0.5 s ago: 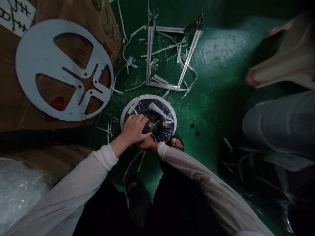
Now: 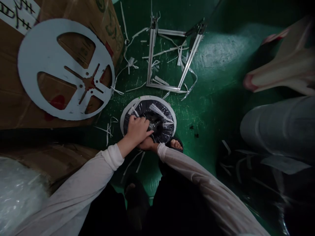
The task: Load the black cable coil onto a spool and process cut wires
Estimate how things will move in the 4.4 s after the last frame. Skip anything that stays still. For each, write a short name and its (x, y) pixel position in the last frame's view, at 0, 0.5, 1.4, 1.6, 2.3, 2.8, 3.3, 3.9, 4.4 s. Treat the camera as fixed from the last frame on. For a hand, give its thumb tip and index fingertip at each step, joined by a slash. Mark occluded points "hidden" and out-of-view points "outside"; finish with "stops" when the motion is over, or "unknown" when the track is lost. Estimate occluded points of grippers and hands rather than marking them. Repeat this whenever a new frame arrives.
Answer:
metal spool hub: (150, 127) (149, 127) (150, 127) (150, 127) (149, 128) (143, 128) (148, 128) stops
left hand: (150, 129)/(147, 126) (150, 131)/(150, 127) (150, 132)/(147, 124) (150, 132)/(148, 127) (131, 127)/(129, 124) (138, 135)/(135, 136) (133, 122)/(129, 115) (141, 120)/(138, 104) (145, 113)/(143, 101)

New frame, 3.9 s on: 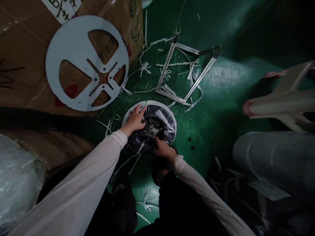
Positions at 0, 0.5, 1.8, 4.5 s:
plastic-wrapped black cable coil: (151, 127) (151, 128) (150, 128) (116, 159)
left hand: (145, 122)/(146, 107) (151, 116)/(151, 105) (141, 135)/(128, 118) unknown
right hand: (156, 150)/(154, 138) (155, 158)/(151, 154) (163, 127)/(168, 117) (104, 134)/(104, 135)

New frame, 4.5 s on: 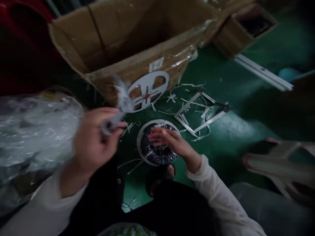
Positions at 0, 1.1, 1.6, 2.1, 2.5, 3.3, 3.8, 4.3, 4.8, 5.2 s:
flat metal wrench: hidden (172, 150) (170, 149) (170, 150) (171, 146) (167, 151) (170, 145) stops
right hand: (164, 130)/(153, 131) (174, 153)/(177, 158) (170, 152)/(173, 156) (171, 154)/(173, 158) (174, 148)/(177, 150) (167, 154)/(167, 157) (175, 148)/(178, 147) stops

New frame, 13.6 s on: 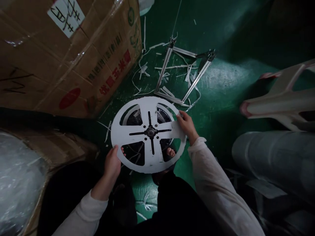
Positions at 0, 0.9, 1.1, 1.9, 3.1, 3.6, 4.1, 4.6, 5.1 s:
left hand: (118, 145)/(120, 146) (142, 136)/(146, 138) (142, 136)/(145, 135) (138, 142)/(137, 145) (123, 119)/(123, 122) stops

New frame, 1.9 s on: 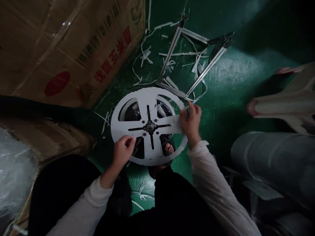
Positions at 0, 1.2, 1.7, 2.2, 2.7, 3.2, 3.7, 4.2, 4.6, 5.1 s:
left hand: (135, 137)/(134, 140) (121, 111)/(121, 114) (120, 112)/(119, 113) (121, 112)/(119, 113) (122, 112)/(120, 113) (121, 112)/(119, 113) (123, 112)/(121, 113) (130, 128)/(130, 125) (144, 149)/(148, 138) (139, 149)/(146, 141)

